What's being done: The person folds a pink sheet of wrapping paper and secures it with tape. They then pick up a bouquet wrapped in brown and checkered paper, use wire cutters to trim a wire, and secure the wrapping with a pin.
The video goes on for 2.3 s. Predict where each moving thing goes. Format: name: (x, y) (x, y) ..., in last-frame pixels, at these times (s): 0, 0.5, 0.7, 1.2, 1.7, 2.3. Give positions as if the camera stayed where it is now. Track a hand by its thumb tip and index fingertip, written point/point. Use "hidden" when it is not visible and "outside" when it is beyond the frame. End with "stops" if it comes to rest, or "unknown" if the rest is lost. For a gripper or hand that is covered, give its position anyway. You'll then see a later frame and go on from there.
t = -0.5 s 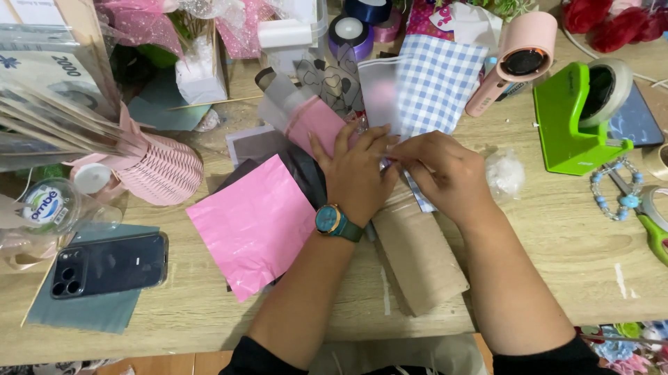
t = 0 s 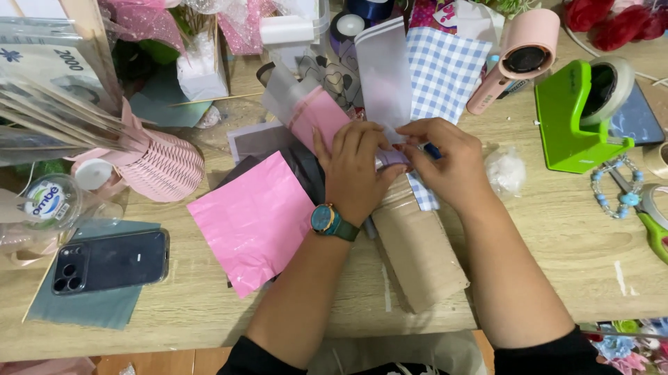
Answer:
folded translucent wrapping sheet: (384, 83) (379, 89) (392, 90) (390, 85) (372, 93) (415, 83)
left hand: (407, 165)/(383, 149) (409, 164)/(380, 144) (409, 167)/(382, 145) (380, 154)/(376, 134) (375, 147)/(369, 132) (365, 145)/(361, 132)
right hand: (402, 144)/(403, 134) (389, 148)/(390, 136) (398, 146)/(393, 127) (393, 144)/(415, 101) (426, 123)/(438, 95) (430, 124)/(430, 136)

